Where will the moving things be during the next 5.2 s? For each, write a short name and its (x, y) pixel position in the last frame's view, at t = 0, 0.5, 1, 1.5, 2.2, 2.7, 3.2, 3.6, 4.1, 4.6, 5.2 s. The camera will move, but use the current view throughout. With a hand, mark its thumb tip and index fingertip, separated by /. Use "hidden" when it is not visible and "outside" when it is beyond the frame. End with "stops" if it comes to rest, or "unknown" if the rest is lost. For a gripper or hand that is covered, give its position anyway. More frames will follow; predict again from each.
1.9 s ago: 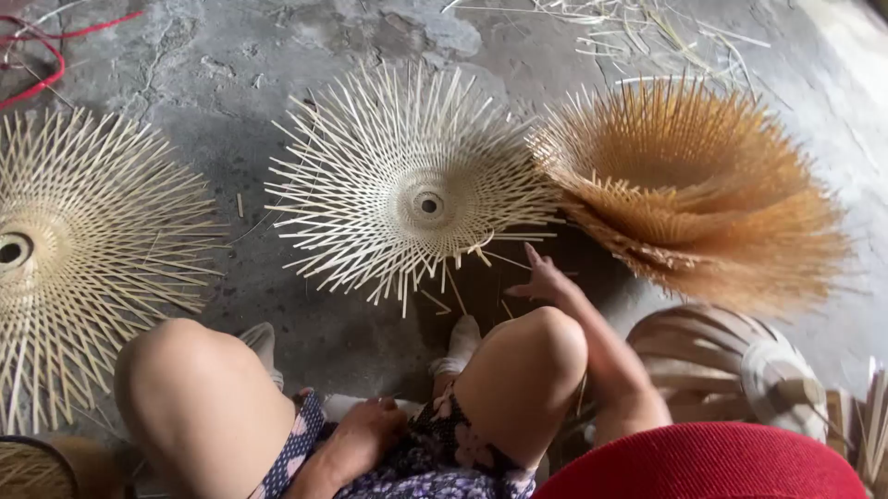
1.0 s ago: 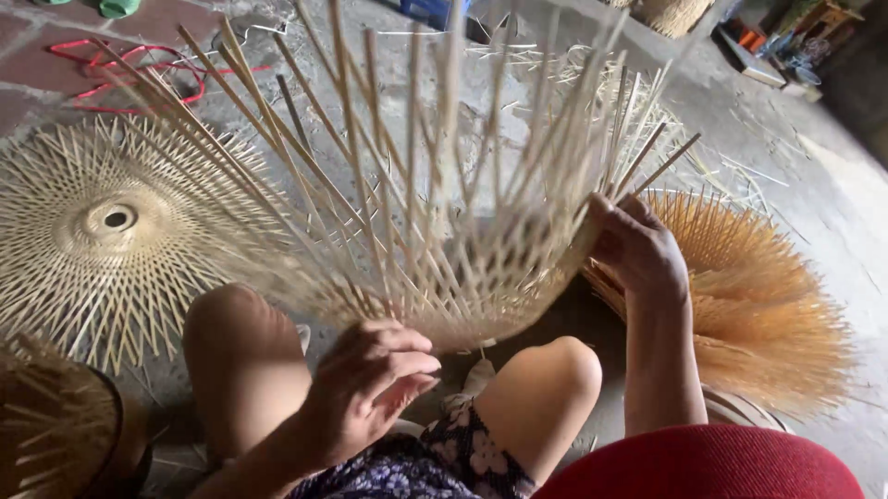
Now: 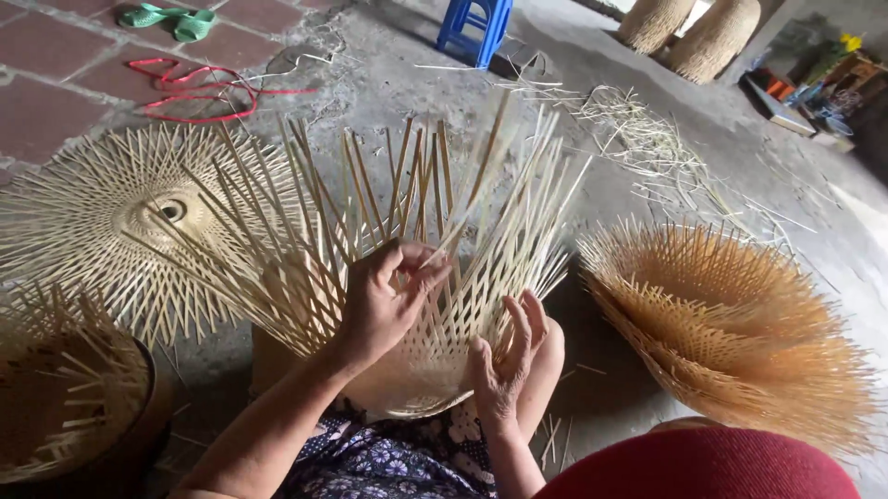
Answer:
pale unfinished woven bamboo basket: (427, 316) (428, 321) (428, 320) (430, 320) (428, 320) (446, 318) (434, 310) (430, 317) (451, 324) stops
left hand: (443, 273)/(436, 265) (446, 289)/(431, 248) (456, 297)/(457, 278) (463, 295)/(457, 275) (474, 296)/(471, 284) (495, 327)/(500, 317) (507, 320)/(510, 321) (498, 303)/(497, 293) (500, 318)/(502, 326) (500, 318)/(500, 324) (478, 317)/(485, 306)
right hand: (472, 338)/(509, 303) (463, 338)/(502, 311) (452, 339)/(494, 315) (450, 343)/(490, 316) (456, 346)/(468, 322) (500, 293)/(514, 279) (516, 298)/(514, 295) (513, 305)/(521, 301) (507, 297)/(509, 264) (499, 292)/(499, 286) (510, 293)/(502, 289)

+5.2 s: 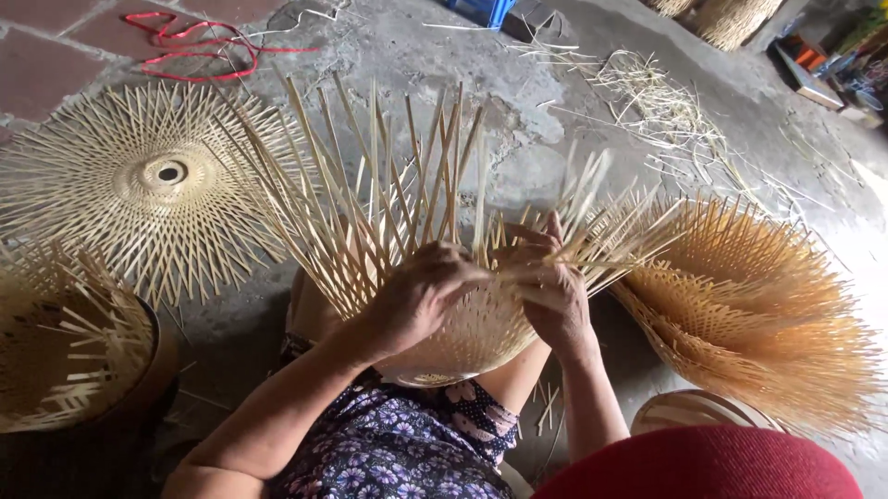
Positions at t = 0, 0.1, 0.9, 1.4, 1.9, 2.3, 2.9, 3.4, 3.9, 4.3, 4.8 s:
left hand: (478, 295)/(485, 283) (482, 297)/(487, 298) (486, 299)/(491, 304) (464, 279)/(459, 246) (468, 256)/(466, 240) (467, 283)/(466, 273) (474, 289)/(476, 290) (474, 292)/(473, 296) (483, 304)/(483, 300) (472, 280)/(467, 269) (468, 282)/(467, 269)
right hand: (511, 271)/(504, 267) (505, 268)/(498, 255) (478, 261)/(483, 226) (486, 267)/(477, 255) (529, 244)/(527, 235) (511, 256)/(511, 248) (500, 246)/(497, 219) (488, 271)/(486, 252) (471, 273)/(483, 258) (485, 280)/(488, 278) (482, 268)/(494, 244)

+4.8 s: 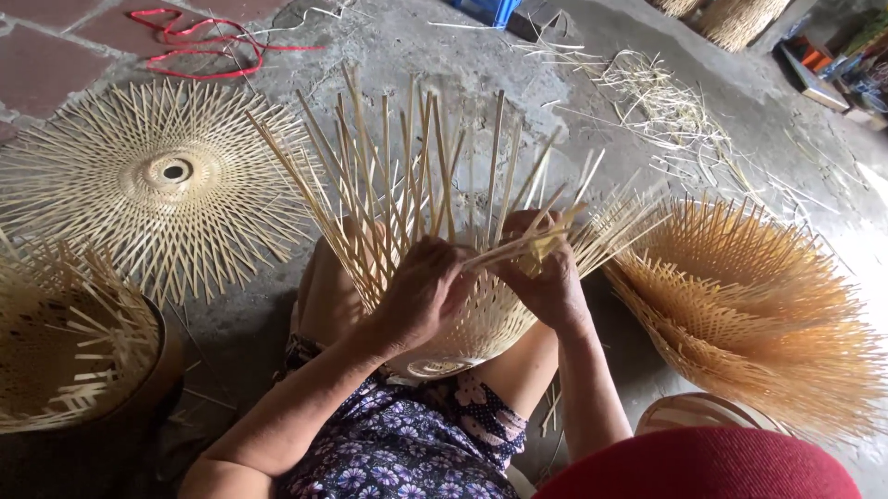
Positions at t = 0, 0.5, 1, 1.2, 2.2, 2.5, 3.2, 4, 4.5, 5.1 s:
left hand: (470, 280)/(469, 266) (479, 274)/(479, 265) (479, 265)/(472, 261) (476, 271)/(470, 260) (466, 274)/(461, 262) (461, 277)/(461, 261) (467, 263)/(470, 253) (480, 272)/(476, 254) (463, 259)/(475, 238) (493, 266)/(490, 271)
right hand: (485, 266)/(497, 242) (514, 261)/(524, 254) (490, 276)/(495, 271) (508, 259)/(508, 251) (483, 263)/(489, 246) (483, 251)/(483, 236) (494, 255)/(503, 221) (497, 255)/(504, 247) (504, 254)/(505, 242) (531, 245)/(532, 242)

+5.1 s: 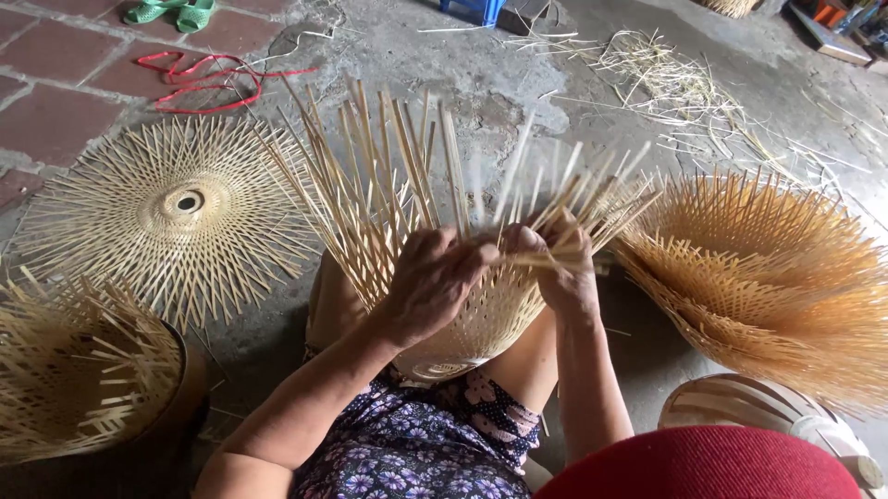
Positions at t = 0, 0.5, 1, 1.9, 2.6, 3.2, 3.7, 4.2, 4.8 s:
pale unfinished woven bamboo basket: (458, 291) (459, 293) (451, 296) (451, 289) (450, 290) (450, 289) (451, 290) (447, 287) (438, 282)
left hand: (489, 261)/(487, 266) (491, 262)/(487, 251) (509, 248)/(505, 258) (488, 256)/(499, 242) (503, 276)/(508, 272) (496, 255)/(514, 260) (497, 267)/(509, 234) (509, 273)/(513, 245) (488, 261)/(500, 229)
right hand: (525, 237)/(525, 234) (519, 258)/(521, 246) (450, 195)/(440, 194) (521, 261)/(538, 279) (521, 261)/(524, 246) (549, 270)/(551, 253) (533, 271)/(540, 265) (524, 269)/(534, 259) (567, 290)/(570, 276)

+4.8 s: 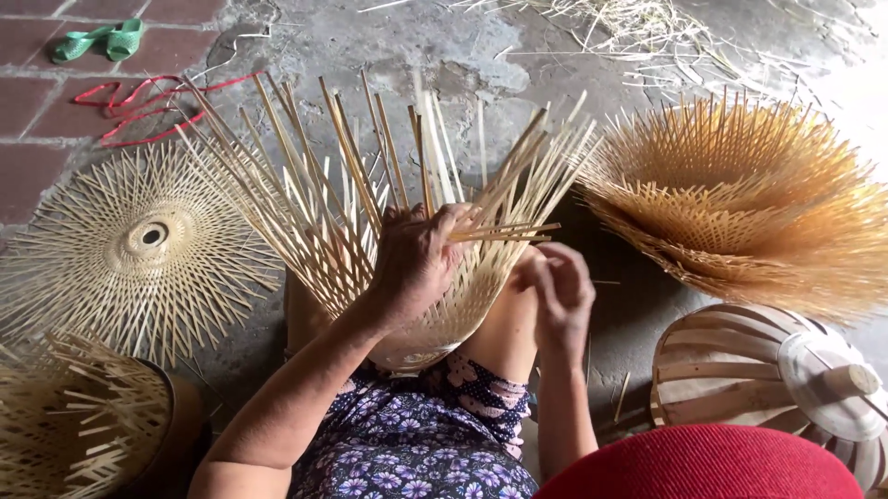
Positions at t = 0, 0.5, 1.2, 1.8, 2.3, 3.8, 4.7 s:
pale unfinished woven bamboo basket: (413, 277) (415, 278) (419, 284) (410, 286) (423, 283) (431, 289) (432, 286)
left hand: (461, 247)/(466, 212) (470, 250)/(470, 217) (465, 254)/(471, 222) (457, 260)/(453, 226) (484, 261)/(492, 244) (482, 252)/(471, 227) (481, 251)/(476, 238)
right hand: (544, 263)/(546, 248) (503, 252)/(505, 247) (485, 274)/(485, 259) (491, 274)/(491, 267) (494, 267)/(503, 253) (503, 240)/(513, 224) (486, 222)/(494, 213)

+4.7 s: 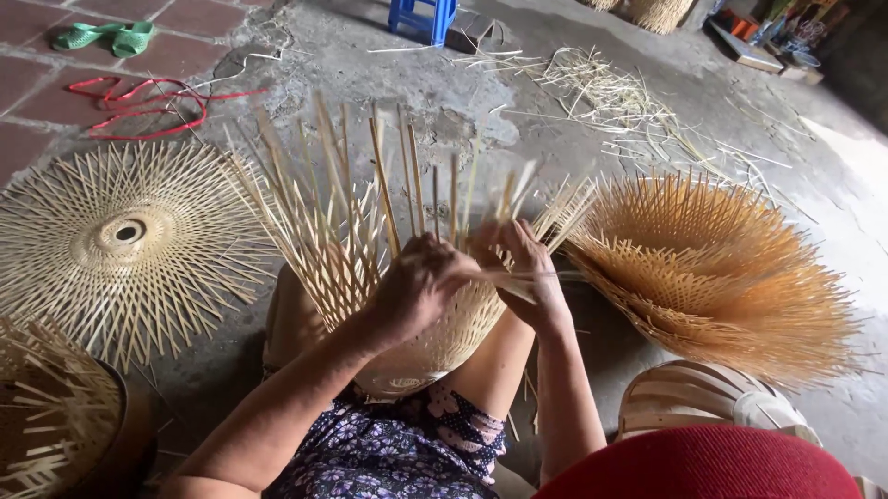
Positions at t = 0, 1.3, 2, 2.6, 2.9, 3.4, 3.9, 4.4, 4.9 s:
pale unfinished woven bamboo basket: (423, 308) (426, 308) (430, 311) (427, 307) (428, 305) (428, 306) (433, 301) (435, 302) (443, 303)
left hand: (473, 279)/(471, 266) (460, 269)/(458, 242) (458, 280)/(466, 274) (460, 268)/(460, 274) (459, 267)/(452, 264) (458, 270)/(454, 263) (404, 246)/(386, 214) (425, 257)/(412, 219) (438, 271)/(419, 250)
right hand: (479, 254)/(487, 246) (475, 242)/(482, 217) (472, 244)/(473, 242) (455, 243)/(463, 195) (462, 247)/(462, 229) (480, 262)/(483, 245) (474, 246)/(470, 235) (504, 251)/(506, 248) (497, 250)/(504, 251)

